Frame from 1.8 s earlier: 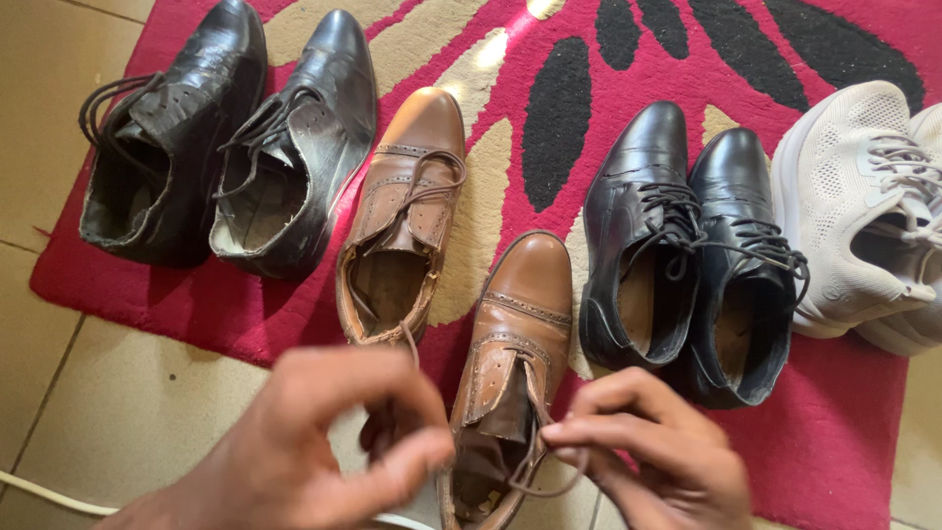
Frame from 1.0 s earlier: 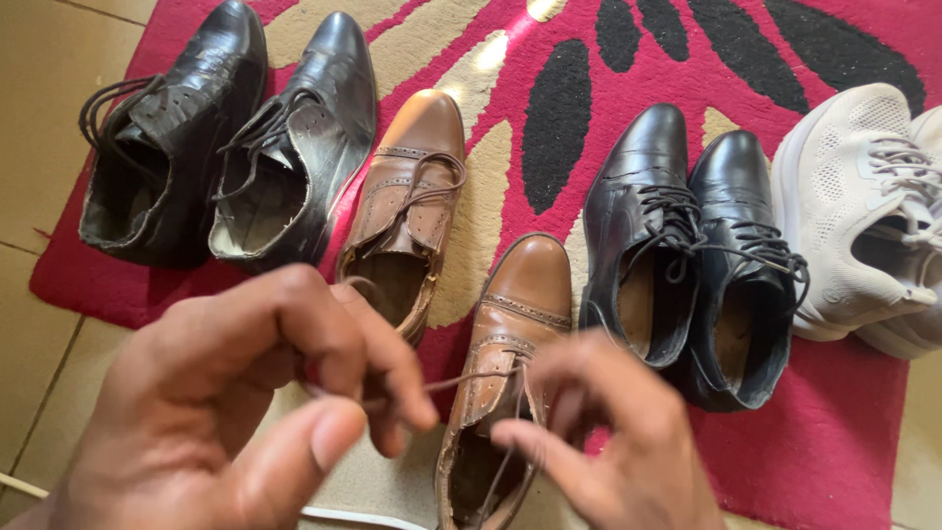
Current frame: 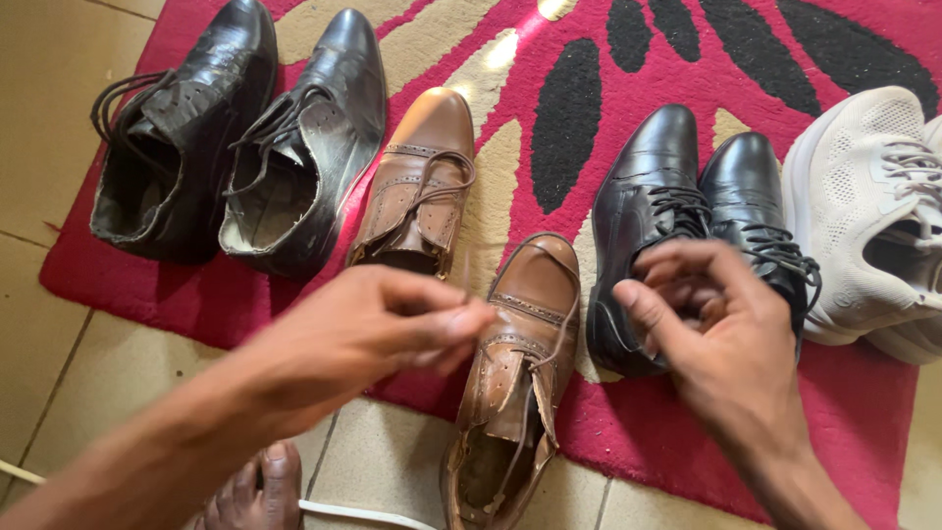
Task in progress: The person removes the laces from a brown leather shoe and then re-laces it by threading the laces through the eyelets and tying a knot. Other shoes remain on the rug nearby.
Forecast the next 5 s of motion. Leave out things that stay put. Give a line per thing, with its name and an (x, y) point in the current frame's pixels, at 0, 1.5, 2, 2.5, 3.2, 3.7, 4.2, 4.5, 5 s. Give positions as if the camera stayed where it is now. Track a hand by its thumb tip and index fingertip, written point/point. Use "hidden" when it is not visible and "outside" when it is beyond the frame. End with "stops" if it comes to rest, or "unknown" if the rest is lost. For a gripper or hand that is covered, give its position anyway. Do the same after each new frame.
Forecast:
brown shoelace: (564, 324) (523, 324) (537, 353) (540, 356) (516, 375) (502, 402) (490, 407) (503, 417) (509, 426)
left hand: (471, 324)/(466, 364) (502, 371)/(498, 328) (501, 371)/(507, 315) (488, 433)/(514, 335) (516, 425)/(495, 416) (455, 428)/(447, 443) outside (460, 515)/(457, 519) (291, 449)/(280, 448)
right hand: (622, 294)/(630, 270) (516, 387)/(522, 374) (516, 393)/(527, 367) (516, 404)/(527, 403) (508, 526)/(543, 493) (546, 408)/(568, 402) (538, 413)/(551, 389) (536, 471)/(531, 449) outside/(562, 517)

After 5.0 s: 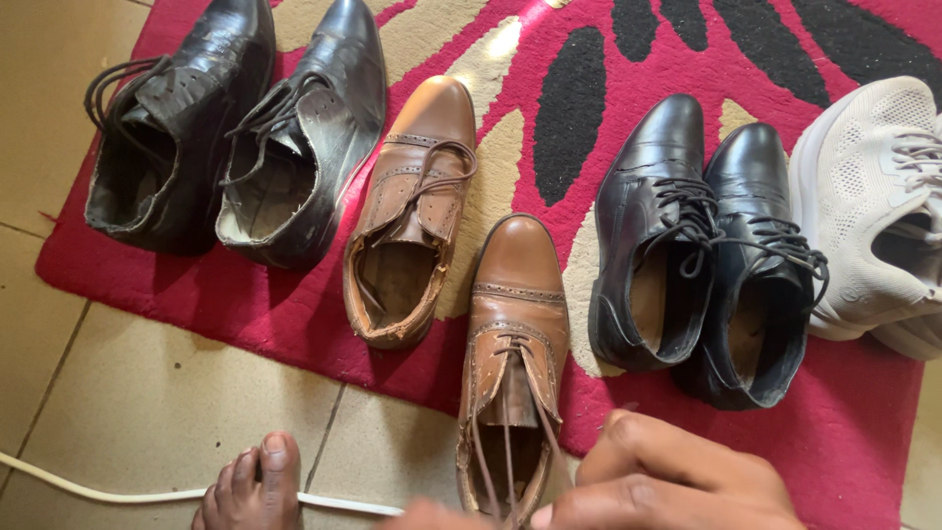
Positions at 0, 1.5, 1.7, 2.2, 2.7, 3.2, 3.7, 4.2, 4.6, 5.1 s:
brown shoelace: (506, 420) (508, 341) (509, 340) (510, 339) (513, 340) (513, 339) (512, 349) (507, 366) (510, 382) (506, 374)
left hand: (287, 443)/(277, 441) (433, 349)/(453, 346) (445, 349)/(455, 332) (475, 366)/(470, 352) (478, 362)/(469, 352) (486, 370)/(475, 360) (493, 412)/(468, 339) (519, 461)/(508, 451) (511, 510)/(481, 480) (486, 445)/(492, 427)
right hand: outside/(559, 514) (571, 336)/(561, 275) (544, 389)/(539, 358) (504, 412)/(498, 374) (509, 408)/(502, 369) (505, 405)/(503, 371) (535, 455)/(541, 444) (557, 431)/(534, 399) (528, 453)/(516, 428) (524, 484)/(507, 449)

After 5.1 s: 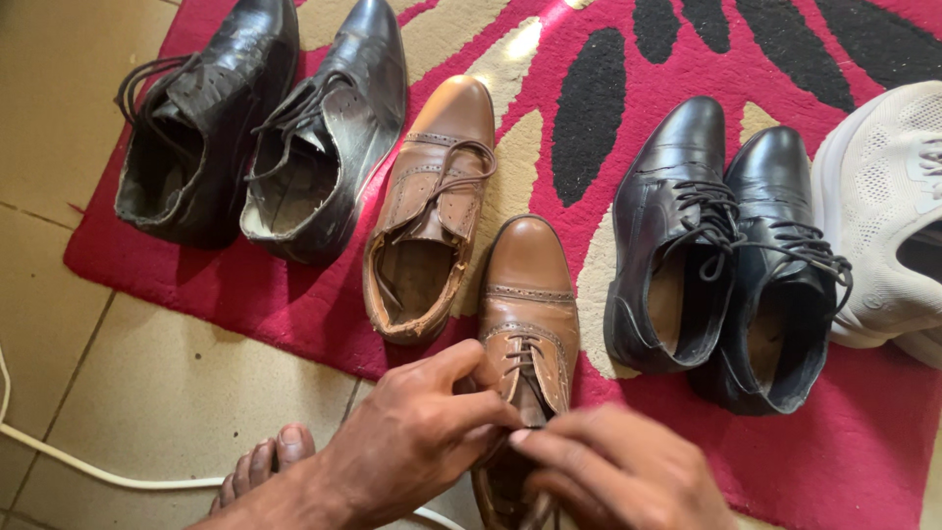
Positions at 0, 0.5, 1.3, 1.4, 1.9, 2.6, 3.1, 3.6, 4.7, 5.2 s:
brown shoelace: (525, 368) (513, 404) (577, 323) (600, 315) (614, 338) (608, 310) (590, 303) (579, 309) (538, 400) (533, 383)
left hand: (504, 438)/(511, 420) outside (510, 325)/(521, 324) (505, 316)/(516, 321) (591, 390)/(565, 361) (564, 381)/(547, 340) (534, 396)/(523, 378) (533, 392)/(530, 373) (479, 518)/(475, 514) (520, 426)/(513, 384)
right hand: (541, 478)/(526, 442) (553, 450)/(586, 443) (800, 377)/(765, 376) (844, 361)/(802, 356) (680, 312)/(637, 301) (603, 367)/(580, 352) (573, 367)/(564, 376) (564, 367)/(559, 372) (550, 415)/(556, 379) (552, 412)/(551, 388)

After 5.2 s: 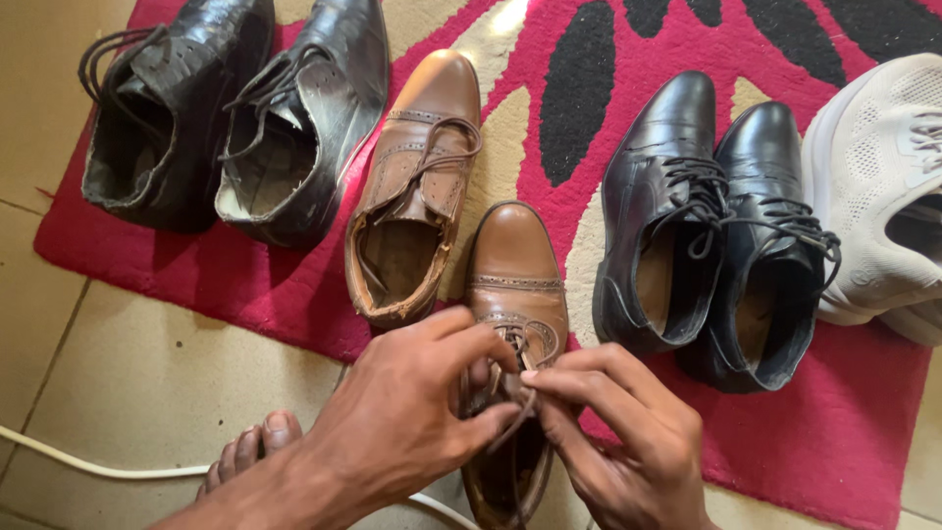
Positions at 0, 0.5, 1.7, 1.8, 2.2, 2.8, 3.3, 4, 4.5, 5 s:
brown leather shoe: (517, 358) (514, 341) (532, 331) stops
brown shoelace: (521, 368) (531, 390) (539, 369) (540, 370) (530, 351) (533, 374) (536, 376) (538, 359) stops
left hand: (508, 411)/(501, 369) (509, 358)/(508, 339) (504, 432)/(512, 416) (499, 428)/(518, 421) (511, 429)/(515, 420) (498, 479)/(491, 470) (483, 398)/(481, 372) (495, 370)/(507, 347) (502, 368)/(506, 345) (503, 367)/(495, 356)
right hand: (540, 398)/(539, 373) (524, 514)/(539, 516) (513, 506)/(512, 509) (526, 500)/(513, 502) (510, 470)/(507, 484) (498, 466)/(513, 453) (537, 413)/(568, 386) (556, 393)/(563, 353) (548, 395)/(540, 357) (548, 395)/(540, 352)

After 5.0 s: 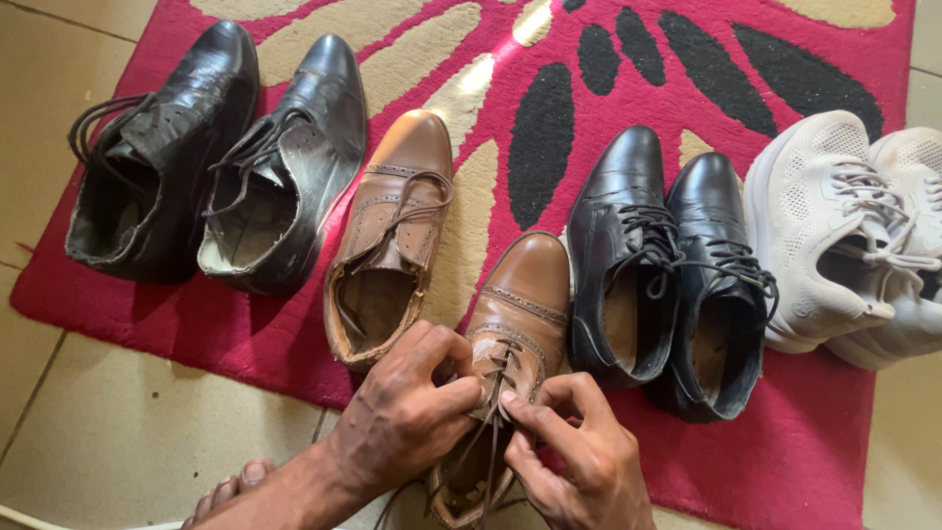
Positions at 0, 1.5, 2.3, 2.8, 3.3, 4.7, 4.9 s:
brown leather shoe: (505, 372) (503, 377) (502, 400) (497, 408) stops
brown shoelace: (496, 400) (504, 420) (504, 420) (504, 420) (504, 420) (494, 438) (491, 440)
left hand: (474, 408)/(465, 397) (483, 402)/(461, 384) (490, 444)/(466, 421) (470, 471)/(454, 432) (466, 471)/(454, 428) outside/(467, 511) (457, 525)/(440, 517)
right hand: (519, 434)/(508, 391) (522, 429)/(538, 385) (531, 456)/(541, 431) (526, 473)/(542, 447) (526, 469)/(542, 448) (491, 512)/(518, 492) (490, 518)/(524, 495)

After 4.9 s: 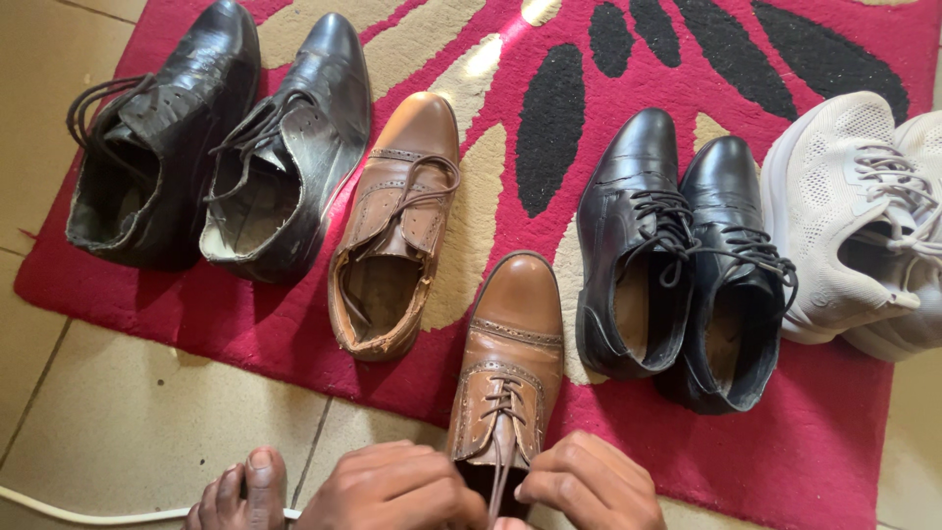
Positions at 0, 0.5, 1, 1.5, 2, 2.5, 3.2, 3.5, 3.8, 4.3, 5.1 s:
brown shoelace: (503, 434) (457, 462) (432, 400) (471, 404) (498, 398) (495, 394) (495, 395) (495, 393) (495, 391) (495, 391) (489, 412)
left hand: (465, 516)/(447, 508) (366, 424)/(399, 423) (211, 395)/(283, 413) (251, 489)/(260, 461) (446, 416)/(438, 402) (452, 422)/(453, 393) (458, 433)/(462, 398) (467, 428)/(466, 394) (462, 428)/(461, 386) (467, 430)/(466, 397) (481, 478)/(465, 384)
right hand: (498, 510)/(533, 487) (491, 478)/(490, 436) (531, 403)/(523, 396) (548, 393)/(539, 388) (547, 388)/(556, 358) (506, 465)/(509, 438) (490, 478)/(504, 434) (489, 475)/(505, 424) (487, 473)/(505, 423) (488, 468)/(499, 423) (524, 485)/(547, 484)

